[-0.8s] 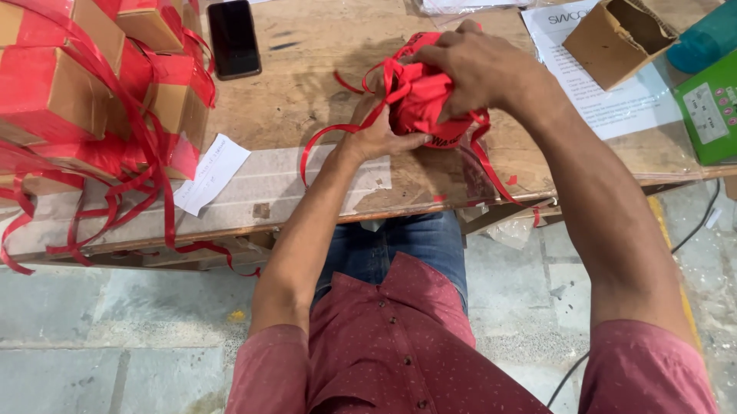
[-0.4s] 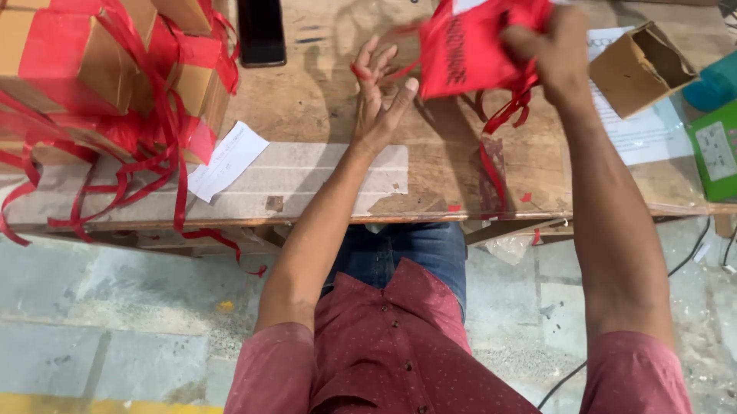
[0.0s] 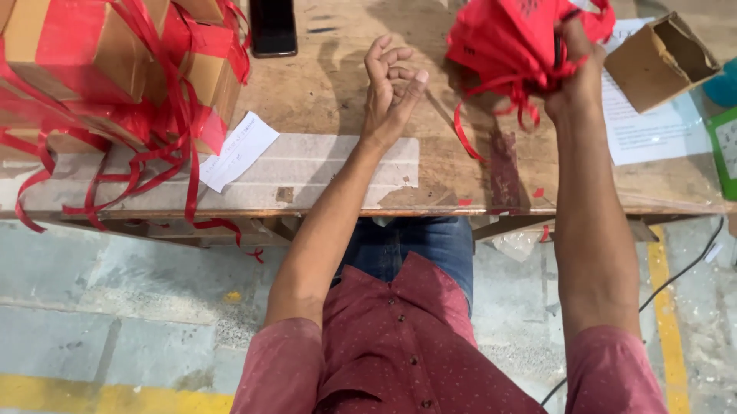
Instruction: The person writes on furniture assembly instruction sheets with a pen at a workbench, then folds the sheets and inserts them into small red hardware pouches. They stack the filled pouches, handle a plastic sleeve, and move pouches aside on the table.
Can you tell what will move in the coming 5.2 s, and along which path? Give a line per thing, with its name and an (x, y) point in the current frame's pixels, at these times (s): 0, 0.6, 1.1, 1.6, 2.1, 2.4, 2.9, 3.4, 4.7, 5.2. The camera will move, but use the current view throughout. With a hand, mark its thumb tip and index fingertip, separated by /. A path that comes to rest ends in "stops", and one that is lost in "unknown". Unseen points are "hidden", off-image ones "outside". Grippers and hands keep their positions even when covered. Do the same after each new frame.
bunch of red hardware pouches: (512, 44) (471, 84) (483, 77) (482, 76) (482, 76) (482, 76) (482, 76) (482, 76) (467, 88) (536, 65)
clear plastic sleeve: (651, 121) (651, 121) (651, 121) (648, 118) (629, 143) (605, 149) (607, 147) (552, 206) (327, 137) (381, 113)
small open cardboard box: (661, 61) (661, 61) (661, 61) (661, 61) (636, 82) (625, 84) (684, 71) (652, 99) (619, 112) (619, 112)
printed instruction sheet: (651, 98) (651, 98) (651, 98) (651, 98) (655, 81) (616, 90) stops
red hardware pouch with black zipper: hidden (454, 115) (463, 99) (457, 107) (457, 107) (457, 107) (457, 107) (457, 107) (436, 109) (492, 87)
left hand: (425, 76)/(387, 35) (450, 162)/(428, 53) (427, 129)/(442, 65) (430, 130)/(439, 63) (456, 135)/(475, 109) (510, 185)/(565, 174) (563, 195)/(574, 189) (507, 302)/(520, 290) (320, 215)/(329, 189) (384, 210)/(385, 171)
right hand: (570, 14)/(554, 12) (477, 111)/(514, 83) (534, 142)/(582, 115) (614, 148)/(611, 151) (587, 131)/(586, 130) (587, 150)/(613, 126) (643, 116)/(688, 100) (635, 141)/(717, 117) (476, 124)/(487, 104) (537, 114)/(616, 79)

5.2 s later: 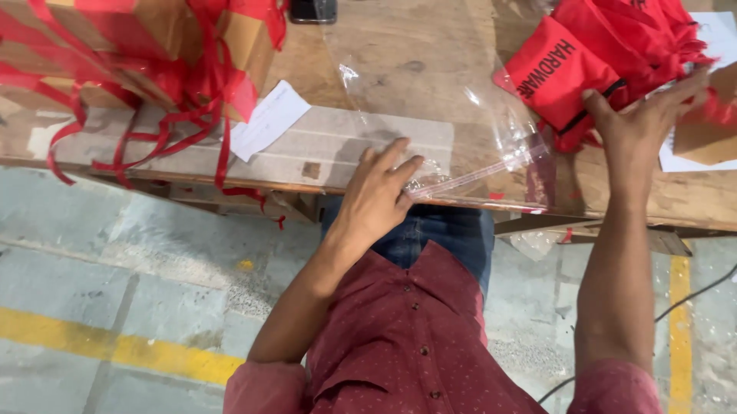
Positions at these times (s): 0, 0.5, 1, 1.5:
red hardware pouch with black zipper: (558, 78) (548, 69) (541, 71) (537, 129)
left hand: (414, 197)/(421, 157) (438, 202)/(430, 156) (433, 178)/(429, 160) (432, 175)/(428, 160)
right hand: (598, 111)/(704, 80) (548, 110)/(587, 67) (525, 99)/(549, 68) (547, 126)/(537, 79)

